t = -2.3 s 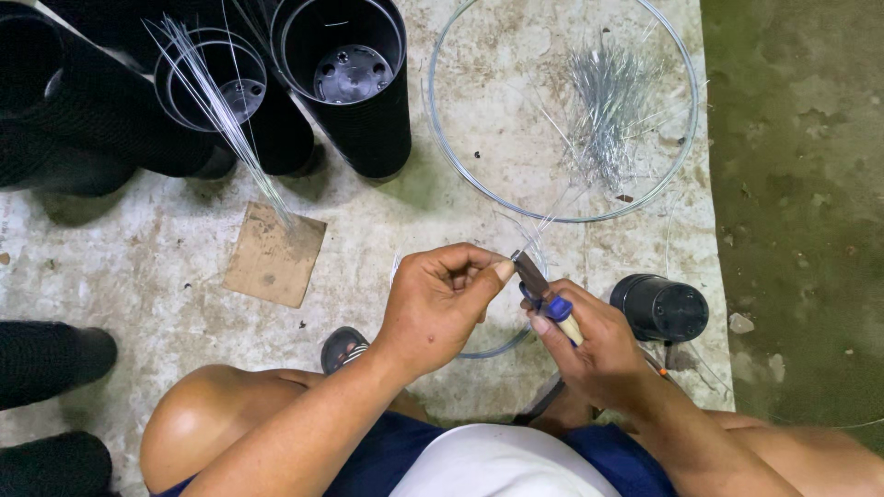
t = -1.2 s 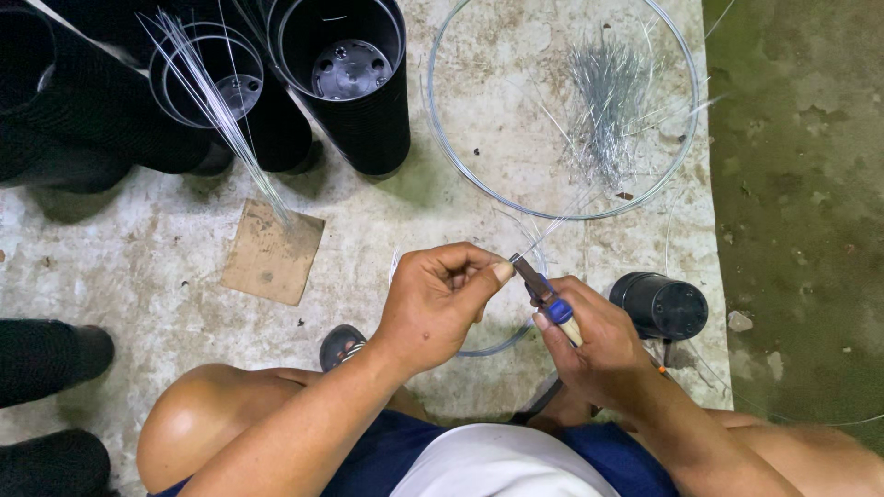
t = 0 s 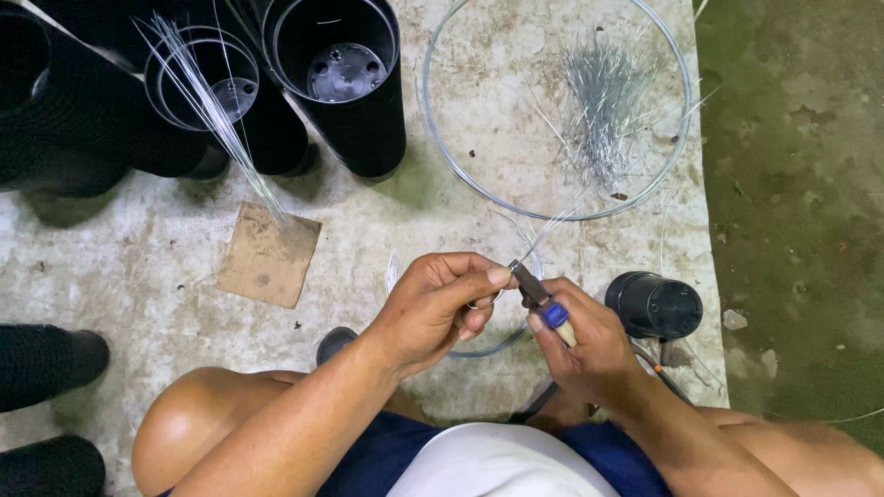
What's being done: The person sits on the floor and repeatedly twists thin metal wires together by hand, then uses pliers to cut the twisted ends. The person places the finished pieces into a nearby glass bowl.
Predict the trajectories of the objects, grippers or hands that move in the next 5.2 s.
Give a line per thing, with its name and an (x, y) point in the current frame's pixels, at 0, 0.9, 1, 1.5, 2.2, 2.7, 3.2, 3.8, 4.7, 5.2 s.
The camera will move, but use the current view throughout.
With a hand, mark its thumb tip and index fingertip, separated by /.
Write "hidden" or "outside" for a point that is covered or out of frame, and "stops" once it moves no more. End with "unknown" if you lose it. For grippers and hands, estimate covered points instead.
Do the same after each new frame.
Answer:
long thin wires twisted together: (532, 248) (536, 269) (535, 269) (534, 270) (533, 272) (530, 263) (525, 251) (527, 259) (519, 248) (528, 261)
left hand: (497, 276)/(509, 287) (501, 289)/(503, 305) (503, 293)/(505, 308) (500, 294)/(504, 310) (504, 297)/(510, 309) (499, 294)/(498, 280) (498, 285)/(496, 274) (499, 289)/(495, 283) (495, 288)/(492, 283) (497, 286)/(507, 297)
right hand: (531, 318)/(532, 304) (533, 324)/(532, 311) (531, 325)/(537, 316) (525, 327)/(530, 309) (535, 328)/(539, 321) (537, 320)/(540, 306) (531, 326)/(536, 308) (531, 327)/(543, 313) (534, 323)/(536, 306) (534, 316)/(540, 306)

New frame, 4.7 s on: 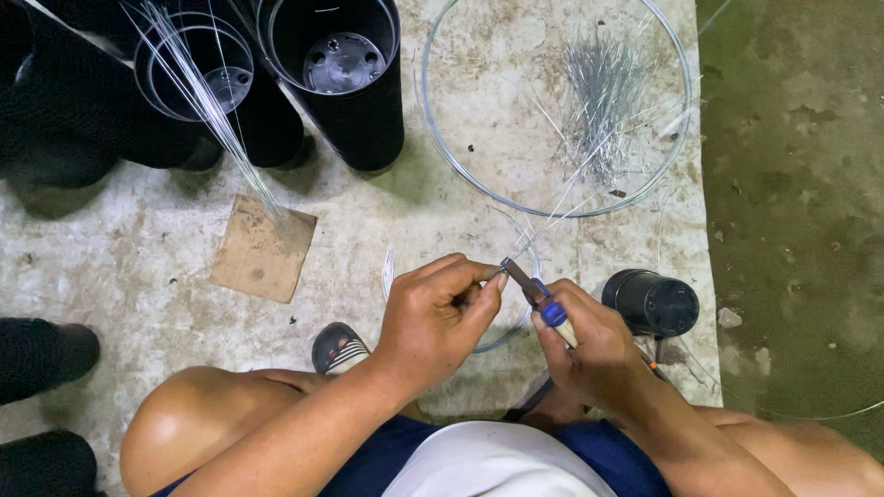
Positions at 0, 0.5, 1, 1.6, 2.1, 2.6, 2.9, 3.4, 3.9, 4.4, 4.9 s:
pliers with blue and cream handles: (546, 305) (551, 303) (552, 299) (547, 302) (550, 299) (539, 323) stops
left hand: (500, 287)/(498, 282) (502, 285)/(511, 296) (503, 277)/(509, 271) (499, 275)/(506, 275) (498, 274)/(507, 269) (491, 270)/(502, 253) (490, 273)/(506, 257) (489, 270)/(502, 254) (491, 275)/(504, 257) stops
right hand: (538, 322)/(540, 305) (537, 316)/(544, 305) (542, 320)/(538, 310) (533, 321)/(535, 297) (537, 322)/(538, 307) (558, 346)/(527, 357) (570, 343)/(548, 366) (573, 342)/(545, 367) (579, 345)/(535, 365) (575, 345)/(538, 365) (570, 344)/(539, 364)

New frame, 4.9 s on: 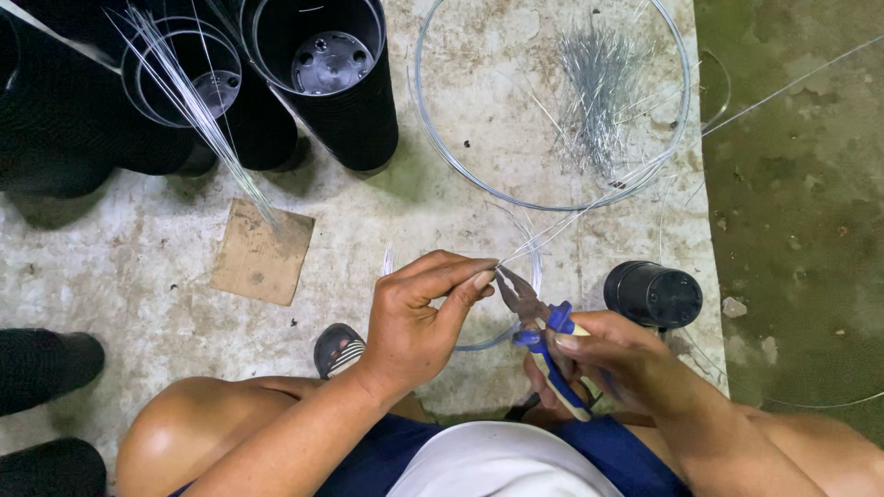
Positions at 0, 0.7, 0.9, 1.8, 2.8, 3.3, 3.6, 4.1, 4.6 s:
pliers with blue and cream handles: (540, 324) (527, 308) (537, 302) (528, 309) (533, 298) (530, 294) (529, 295) (529, 300) (586, 241)
long thin wires twisted together: (519, 251) (505, 230) (504, 228) (512, 237) (508, 234) (508, 231) (507, 229) (507, 235) (485, 230)
left hand: (482, 280)/(495, 264) (478, 262)/(489, 247) (474, 258)/(483, 248) (481, 273)/(483, 260) (480, 266)/(486, 258) (477, 265)/(486, 258) (477, 266)/(487, 257) (479, 266)/(487, 262) (466, 253)/(487, 254)
right hand: (566, 342)/(536, 362) (544, 329)/(517, 342) (542, 322)/(517, 318) (526, 336)/(509, 327) (530, 320)/(533, 303) (525, 320)/(511, 306) (522, 321)/(517, 304) (520, 320)/(522, 308) (581, 260)/(599, 257)

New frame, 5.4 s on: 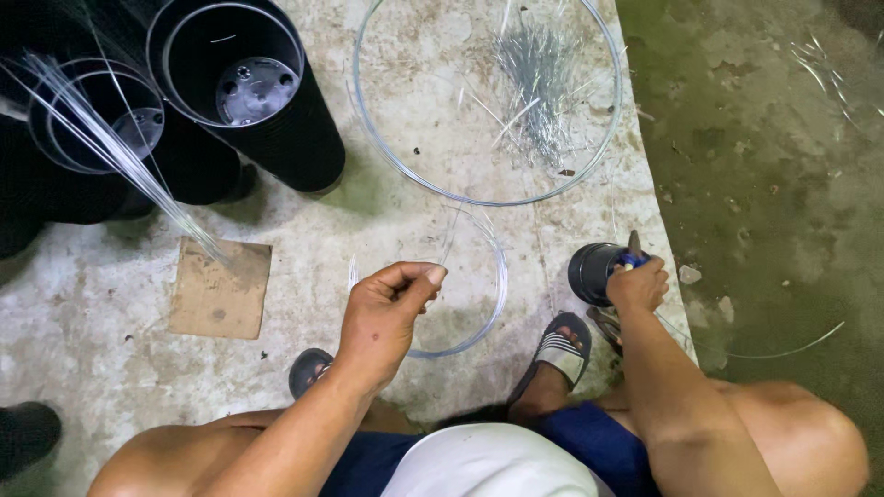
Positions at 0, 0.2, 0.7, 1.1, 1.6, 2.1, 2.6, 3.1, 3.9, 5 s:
long thin wires twisted together: (447, 251) (450, 249) (464, 254) (489, 273) (511, 271) (526, 263) (528, 274) (473, 259) (479, 285) (483, 264)
left hand: (440, 277)/(444, 278) (446, 280)/(449, 283) (455, 285)/(460, 290) (467, 300)/(477, 312) (458, 315)/(459, 326) (449, 312)/(443, 326) (447, 316)/(442, 328) (459, 301)/(463, 297) (468, 308)/(478, 307) (465, 302)/(470, 304)
right hand: (618, 267)/(656, 260) (617, 268)/(653, 261) (536, 240)/(520, 232) (485, 280)/(474, 297) (601, 207)/(583, 217) (653, 192)/(632, 205) (716, 181)/(687, 194) (494, 270)/(481, 258) (479, 276)/(477, 282) (482, 263)/(476, 272)

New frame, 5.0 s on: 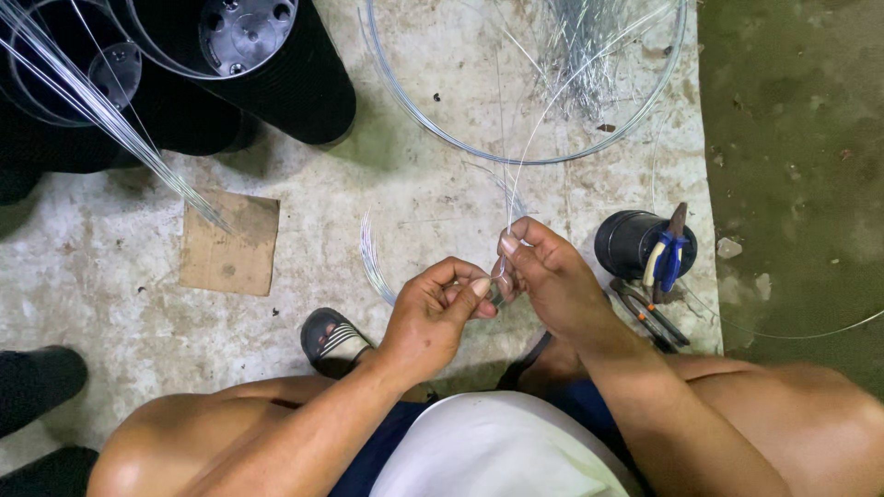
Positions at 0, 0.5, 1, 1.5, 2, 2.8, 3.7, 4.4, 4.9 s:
long thin wires twisted together: (507, 244) (497, 245) (532, 240) (502, 249) (484, 257) (467, 267) hidden hidden hidden
left hand: (484, 286)/(489, 288) (487, 273)/(490, 279) (500, 271)/(503, 279) (496, 271)/(500, 276) (479, 271)/(473, 259) (461, 224)/(460, 226) (430, 266)/(419, 241) stops
right hand: (505, 243)/(498, 252) (511, 228)/(501, 229) (571, 206)/(561, 206) (516, 242)/(510, 238) (491, 275)/(484, 271) (495, 304)/(493, 297) (577, 123)/(585, 126) (518, 286)/(524, 295) (525, 273)/(524, 278)

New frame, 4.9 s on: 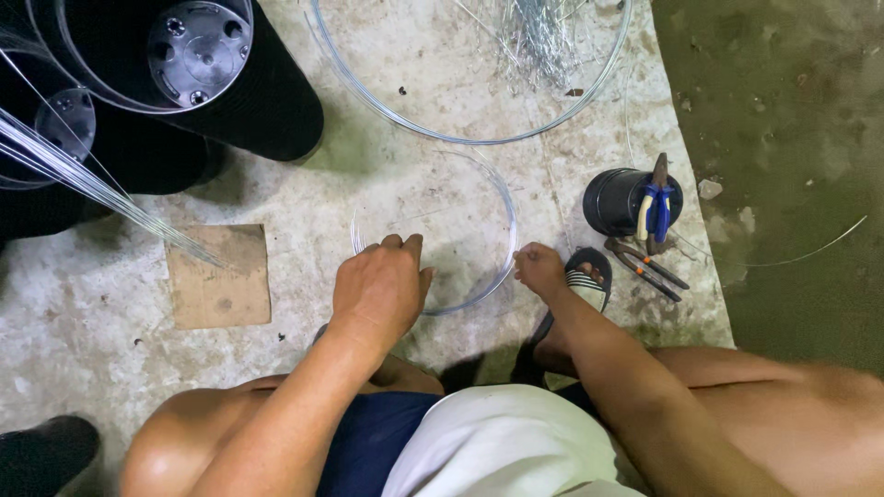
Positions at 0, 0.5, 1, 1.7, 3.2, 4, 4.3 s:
single curved thin wire: (515, 257) (549, 241) (570, 283) (427, 247) (484, 250) (430, 303) (449, 302)
left hand: (428, 274)/(413, 248) (472, 306)/(449, 264) (346, 225)/(267, 197) (384, 212)/(402, 200) (466, 266)/(475, 256) (417, 231)/(438, 225) (414, 233)/(435, 229)
right hand: (515, 254)/(515, 259) (569, 185)/(565, 187) (610, 241)/(608, 224) (521, 286)/(510, 260) (502, 258)/(504, 229) (443, 323)/(439, 309) (459, 314)/(457, 306)

